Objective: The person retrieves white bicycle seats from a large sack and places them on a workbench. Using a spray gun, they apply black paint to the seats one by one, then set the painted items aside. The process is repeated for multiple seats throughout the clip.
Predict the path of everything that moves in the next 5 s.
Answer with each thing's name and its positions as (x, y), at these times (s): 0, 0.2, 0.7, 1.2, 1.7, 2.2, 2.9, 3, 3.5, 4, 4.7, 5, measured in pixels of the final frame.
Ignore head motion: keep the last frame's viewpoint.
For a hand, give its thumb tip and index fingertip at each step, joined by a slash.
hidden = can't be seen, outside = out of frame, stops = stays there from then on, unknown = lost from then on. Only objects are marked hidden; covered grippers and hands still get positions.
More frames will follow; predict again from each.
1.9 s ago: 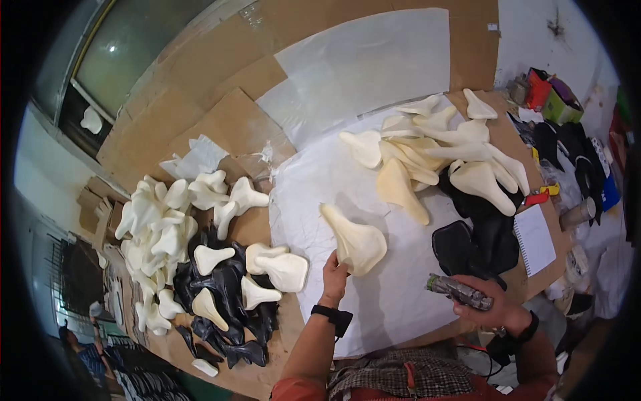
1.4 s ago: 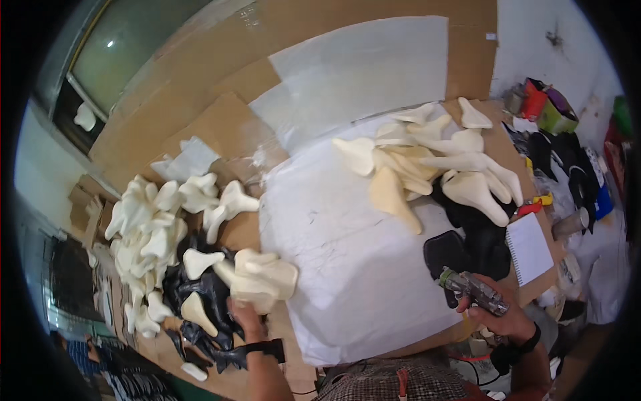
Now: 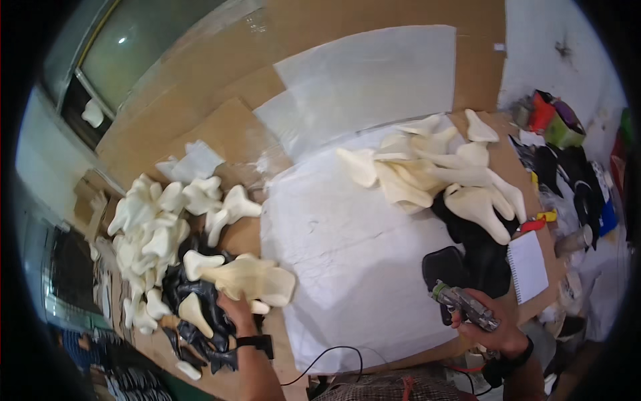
metal spray gun: (465, 305) (473, 295) (466, 301) (455, 302) (460, 294) (390, 302) (387, 294) stops
yellowish foam bicycle seat: (245, 278) (212, 254) stops
cream foam bicycle seat: (403, 183) (403, 183) (356, 199) (320, 277) (265, 286) stops
wide yellow foam bicycle seat: hidden hidden (382, 158) (382, 158) (344, 192) (322, 207) (498, 366) (499, 373) outside stops
left hand: (243, 290)/(232, 288) (301, 229)/(292, 212) (343, 221)/(338, 223) (306, 290)/(302, 298) (323, 187)/(318, 174) (298, 219)/(296, 213) (378, 296)/(378, 282) (376, 297)/(377, 283) (348, 303)/(346, 290) (289, 304)/(288, 294) (383, 352)/(387, 322) (390, 365)/(387, 345)
right hand: (459, 329)/(460, 294) (472, 312)/(472, 283) (467, 317)/(465, 285) (447, 329)/(446, 290) (459, 306)/(455, 278) (402, 309)/(409, 279) (490, 381)/(496, 375) (492, 386)/(496, 382) (469, 398)/(474, 397) (449, 356)/(454, 348) outside outside

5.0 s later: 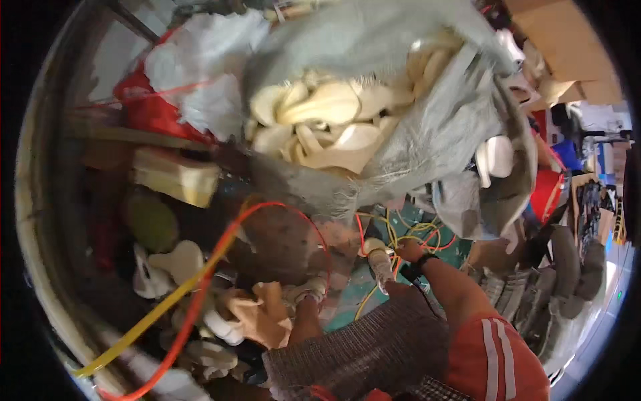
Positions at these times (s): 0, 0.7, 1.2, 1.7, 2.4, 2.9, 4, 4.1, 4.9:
wide yellow foam bicycle seat: (375, 247) (409, 227) (511, 178) (510, 195) hidden hidden hidden hidden hidden
grey woven sack with blue stripe: (486, 190) (486, 190) (488, 199) (506, 203) hidden hidden hidden hidden hidden
left hand: (250, 323)/(214, 306) (311, 271)/(297, 263) (430, 220)/(420, 212) (518, 224)/(515, 227) outside/(248, 399) unknown
right hand: (395, 250)/(399, 244) (423, 235)/(425, 221) (508, 194)/(523, 187) (515, 214)/(517, 221) (532, 215)/(527, 186) unknown

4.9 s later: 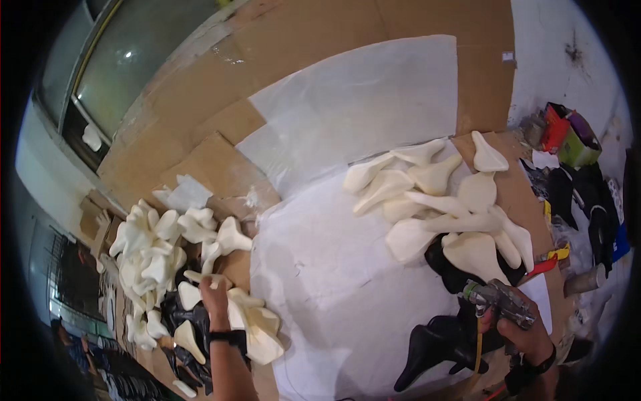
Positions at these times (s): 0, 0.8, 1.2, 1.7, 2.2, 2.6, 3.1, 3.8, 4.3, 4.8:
metal spray gun: (499, 301) (485, 312) (457, 346) (479, 309) (496, 301) (455, 338) (473, 361) (471, 376) outside hidden
white foam bicycle seat: (366, 172) (334, 208) (290, 251) (227, 273) (240, 294) (240, 294) hidden hidden hidden hidden
white foam bicycle seat: (386, 187) (386, 187) (386, 187) (386, 187) (387, 185) (333, 263) (272, 314) hidden hidden hidden
white foam bicycle seat: (401, 209) (401, 209) (401, 209) (401, 209) (401, 209) (401, 209) (401, 209) (335, 256) (290, 296) hidden
left hand: (221, 281)/(212, 277) (305, 224)/(310, 220) (269, 258)/(275, 258) (257, 246)/(251, 240) (383, 197)/(387, 199) (325, 272)/(325, 269) (263, 292)/(254, 283) (304, 260)/(307, 254) (267, 289)/(273, 290) (297, 282)/(296, 278)
right hand: (497, 324)/(495, 287) (479, 335)/(478, 299) (447, 381)/(449, 338) (474, 333)/(475, 297) (491, 324)/(493, 291) (450, 367)/(449, 325) (464, 390)/(473, 350) outside/(467, 364) outside unknown

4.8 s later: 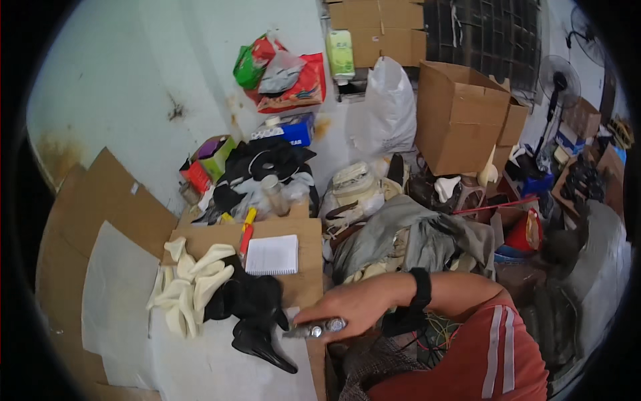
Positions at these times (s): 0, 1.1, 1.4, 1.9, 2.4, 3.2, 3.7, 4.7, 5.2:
metal spray gun: (316, 328) (244, 265) (254, 283) (277, 318) (260, 307) (237, 296) (240, 269) (232, 342) (252, 370)
white foam bicycle seat: hidden hidden hidden (237, 373) (240, 369) outside hidden hidden hidden
white foam seat with broken nose: (163, 327) (163, 327) (163, 327) (163, 327) (163, 327) (163, 327) (166, 315) (193, 400) outside
small white foam scrap: hidden hidden hidden (205, 329) (205, 329) (205, 329) (205, 329) (205, 329) (206, 352)
left hand: outside (192, 313)/(188, 309) (218, 338)/(216, 334) (239, 391)/(233, 394) (251, 374)/(251, 382) outside (192, 323)/(195, 327) outside outside
right hand: (325, 341)/(292, 322) (251, 266)/(236, 252) (243, 293)/(228, 281) (265, 328)/(242, 317) (257, 323)/(233, 314) (230, 309)/(215, 301) (228, 277)/(215, 268) (229, 352)/(213, 339) (219, 341)/(220, 341)

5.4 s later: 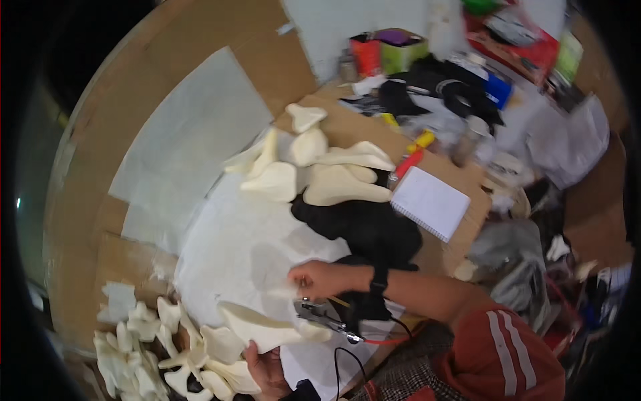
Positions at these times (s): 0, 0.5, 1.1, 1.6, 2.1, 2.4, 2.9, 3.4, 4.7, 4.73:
white foam seat with broken nose: (260, 328) (440, 302) (518, 333) (515, 327) (515, 327) (515, 327) (515, 327) hidden hidden hidden
small white foam scrap: (283, 292) (476, 315) hidden hidden hidden hidden hidden hidden hidden hidden
bunch of cream foam seats: hidden hidden hidden hidden hidden hidden hidden (506, 284) (501, 303) (501, 301)
left hand: (251, 341)/(251, 328) (419, 313)/(415, 297) (470, 316)/(464, 306) (464, 320)/(461, 309) (293, 361)/(286, 349) (353, 357)/(351, 346) (466, 296)/(463, 295) (491, 229)/(487, 222) (501, 298)/(495, 296) (501, 296)/(495, 296)
right hand: (301, 296)/(299, 290) (462, 319)/(463, 306) (520, 344)/(519, 348) (505, 304)/(505, 301) (417, 297)/(414, 292) (445, 305)/(444, 300) (475, 284)/(476, 281) (523, 279)/(524, 277) (507, 308)/(517, 302) (506, 305)/(517, 300)

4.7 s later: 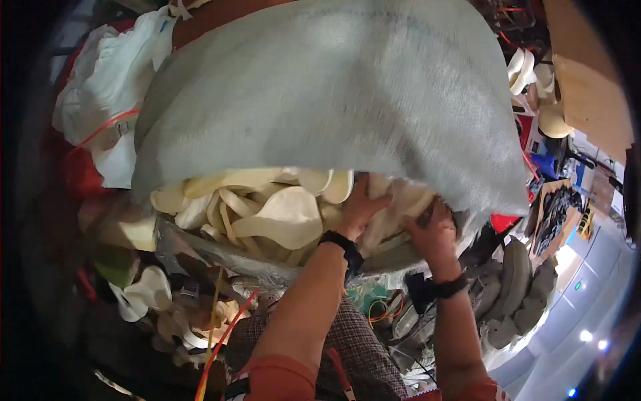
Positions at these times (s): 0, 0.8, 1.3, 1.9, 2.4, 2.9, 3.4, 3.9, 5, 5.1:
bunch of cream foam seats: (396, 209) (402, 260) (388, 318) hidden hidden hidden hidden hidden hidden hidden
bunch of cream foam seats: hidden hidden hidden hidden hidden (277, 204) (281, 209) (284, 214) (280, 243) (278, 246)
left hand: (393, 193)/(379, 176) (390, 302)/(385, 290) (346, 373)/(338, 364) unknown
right hand: (411, 220)/(437, 199) (402, 308)/(422, 279) (360, 368)/(380, 340) unknown

